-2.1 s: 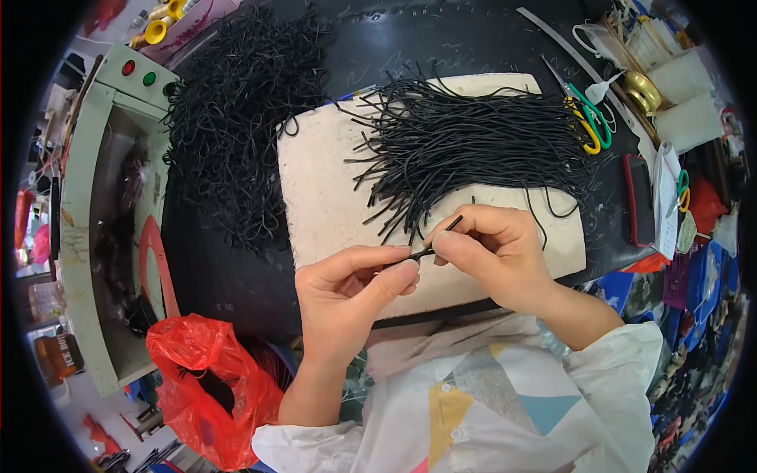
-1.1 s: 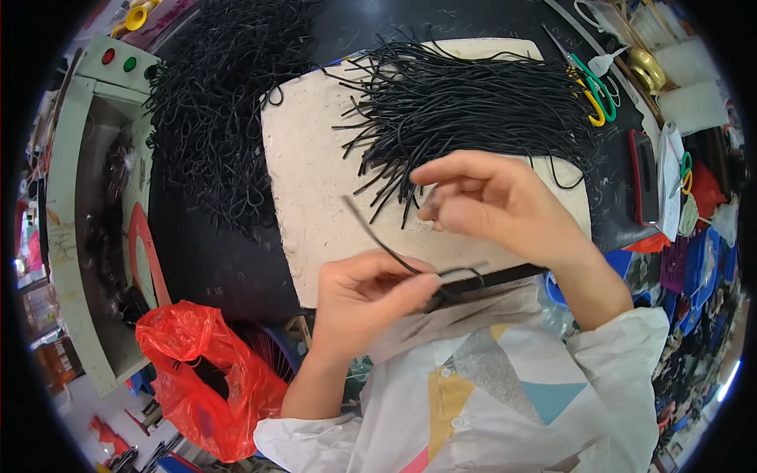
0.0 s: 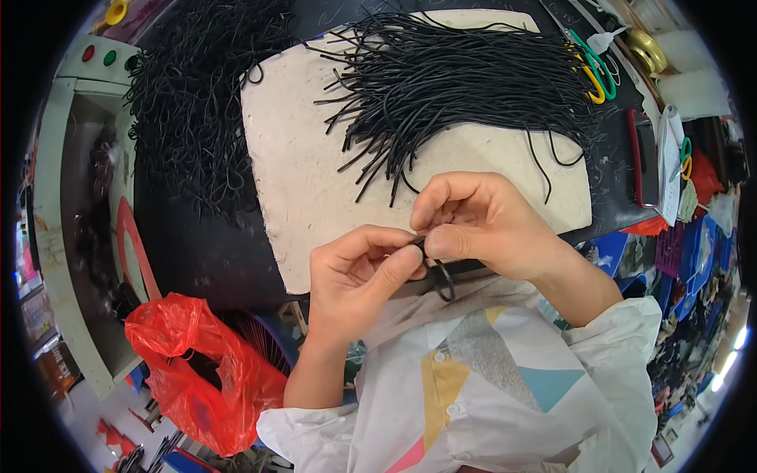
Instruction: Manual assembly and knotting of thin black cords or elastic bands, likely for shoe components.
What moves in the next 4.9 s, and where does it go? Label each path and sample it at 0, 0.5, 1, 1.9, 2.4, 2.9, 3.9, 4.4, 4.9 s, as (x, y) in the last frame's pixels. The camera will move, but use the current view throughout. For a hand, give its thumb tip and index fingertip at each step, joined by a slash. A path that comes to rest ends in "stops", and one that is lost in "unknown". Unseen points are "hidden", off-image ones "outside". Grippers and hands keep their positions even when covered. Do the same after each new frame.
thin black cord: (428, 258) (427, 264) (399, 225) (415, 237) (421, 244) (420, 235) (408, 227) (409, 235) (418, 240)
left hand: (410, 257)/(413, 240) (404, 260)/(403, 242) (377, 231)/(378, 215) (390, 237)/(400, 231) (395, 242)/(405, 231) (402, 236)/(404, 222) (384, 228)/(390, 215) (388, 237)/(393, 220) (402, 242)/(407, 227)
right hand: (426, 244)/(422, 230) (434, 249)/(424, 245) (440, 230)/(430, 221) (436, 223)/(420, 205) (438, 221)/(423, 213) (438, 220)/(429, 206) (425, 234)/(423, 226) (430, 235)/(433, 238) (431, 234)/(427, 228)

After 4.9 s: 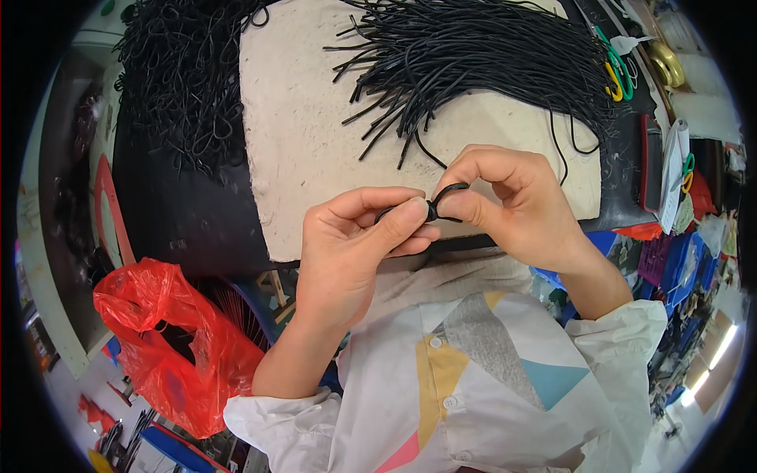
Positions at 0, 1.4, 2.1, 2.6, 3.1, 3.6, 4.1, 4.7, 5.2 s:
thin black cord: (432, 209) (405, 205) (427, 202) (436, 214) (440, 228) (427, 225) (420, 215) (430, 225) (442, 243)
left hand: (414, 209)/(419, 193) (371, 188)/(380, 192) (415, 224)/(418, 191) (417, 210)/(427, 209) (428, 241)/(433, 220) (422, 245)/(424, 213) (394, 214)/(402, 197) (414, 214)/(423, 208) (438, 244)/(440, 242)
right hand: (448, 204)/(442, 196) (431, 217)/(445, 217) (448, 191)/(438, 186) (450, 203)/(440, 202) (457, 213)/(451, 212) (445, 216)/(438, 209) (450, 209)/(438, 213) (447, 208)/(438, 200) (445, 220)/(439, 231)

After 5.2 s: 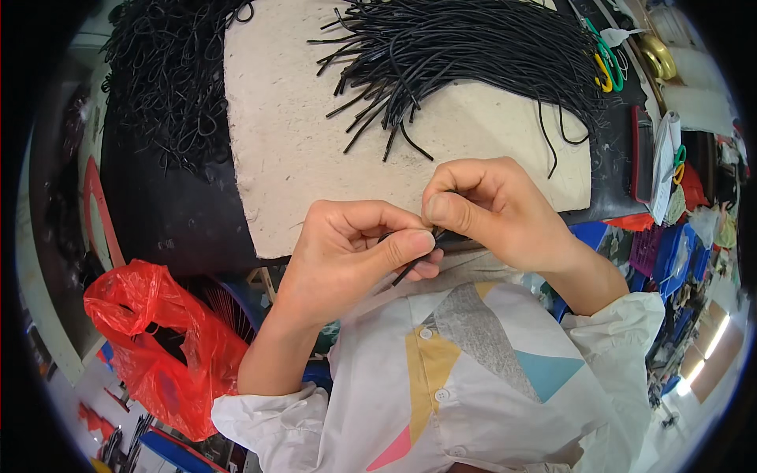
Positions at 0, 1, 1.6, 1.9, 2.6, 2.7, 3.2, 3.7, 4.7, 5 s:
thin black cord: hidden hidden (436, 61) (371, 87) (411, 156) (415, 159) (388, 151) (421, 155) (405, 164) (416, 183)
left hand: (426, 235)/(428, 233) (174, 97)/(178, 82) (385, 76)/(390, 39) (353, 105)/(362, 88) (392, 176)/(395, 137) (390, 178)/(394, 145) (360, 171)/(360, 142) (401, 188)/(399, 162) (394, 180)/(399, 171) (409, 200)/(412, 183)
right hand: (433, 210)/(428, 222) (477, 57)/(476, 46) (493, 68)/(494, 53) (462, 106)/(454, 92) (433, 168)/(417, 152) (436, 168)/(420, 157) (455, 194)/(463, 190) (439, 176)/(437, 161) (433, 194)/(430, 171) (433, 179)/(420, 169)

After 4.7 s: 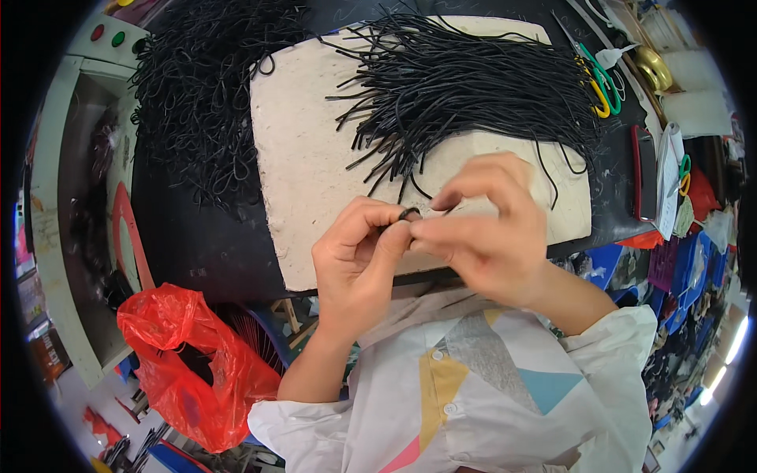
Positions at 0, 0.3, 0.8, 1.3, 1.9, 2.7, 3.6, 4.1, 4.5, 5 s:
thin black cord: (410, 214) (420, 230) (420, 238) (408, 230) (415, 248) (420, 251) (409, 250) (400, 247) (393, 255) (419, 269)
left hand: (402, 227)/(407, 219) (415, 244)/(417, 229) (406, 251)/(395, 231) (389, 237)/(388, 221) (393, 244)/(397, 238) (405, 251)/(409, 236) (390, 252)/(397, 238) (375, 238)/(383, 238) (363, 238)/(368, 240) (417, 276)/(421, 260)
right hand: (435, 238)/(430, 221) (432, 228)/(422, 218) (443, 238)/(437, 233) (441, 226)/(439, 218) (444, 233)/(424, 214) (443, 242)/(430, 224) (430, 262)/(429, 245) (434, 261)/(445, 256) (435, 262)/(438, 252) (438, 257)/(438, 253)

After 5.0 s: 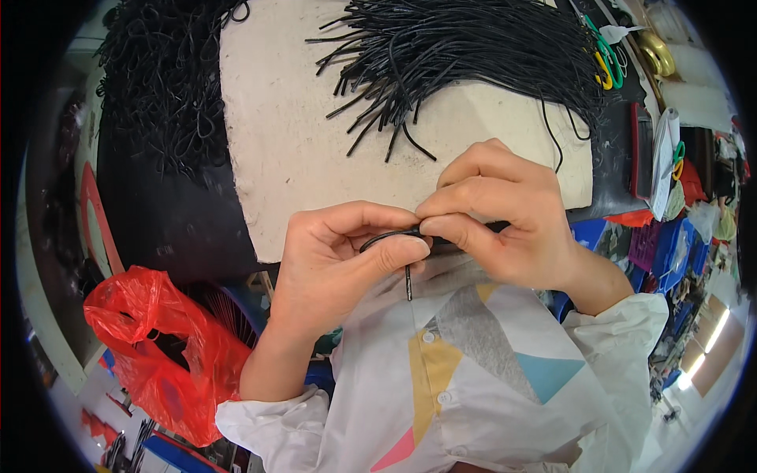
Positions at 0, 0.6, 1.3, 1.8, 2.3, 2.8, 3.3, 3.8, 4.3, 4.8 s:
thin black cord: (416, 233) (418, 225) (404, 205) (417, 219) (418, 225) (424, 213) (424, 210) hidden hidden hidden
thin black cord: hidden hidden hidden hidden hidden hidden hidden hidden (400, 124) (424, 151)
left hand: (414, 242)/(417, 223) (404, 241)/(400, 202) (376, 221)/(374, 194) (407, 223)/(414, 220) (415, 236)/(417, 241) (397, 228)/(396, 195) (396, 220)/(393, 195) (184, 130)/(172, 99) (375, 155)/(370, 119) (413, 170)/(405, 134)
right hand: (440, 219)/(440, 215) (435, 214)/(429, 218) (445, 176)/(433, 190) (438, 215)/(436, 217) (446, 212)/(448, 215) (435, 206)/(426, 199) (421, 221)/(420, 206) (484, 39)/(479, 36) (468, 117)/(458, 99) (435, 155)/(427, 156)

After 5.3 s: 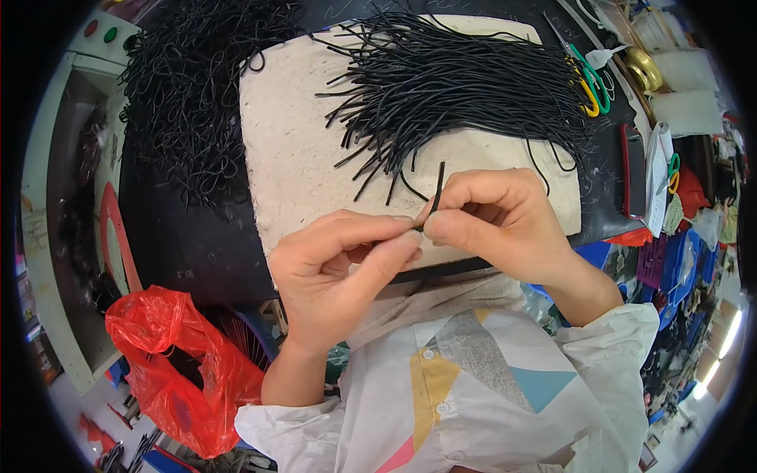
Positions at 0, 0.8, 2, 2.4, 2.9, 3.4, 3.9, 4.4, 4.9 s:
thin black cord: (423, 226) (420, 202) (412, 223) (415, 239) (408, 232) (413, 238) (409, 248) (407, 240) (403, 231)
left hand: (392, 239)/(396, 220) (405, 233)/(400, 208) (403, 232)/(407, 225) (404, 246)/(401, 231) (390, 245)/(385, 235) (395, 251)/(400, 240) (390, 242)/(398, 234) (392, 243)/(395, 230) (384, 238)/(385, 221)
right hand: (434, 231)/(435, 227) (438, 198)/(446, 194) (425, 236)/(416, 224) (426, 227)/(414, 226) (439, 234)/(432, 228) (432, 224)/(427, 204) (433, 227)/(421, 210) (433, 229)/(421, 213) (421, 241)/(415, 220)

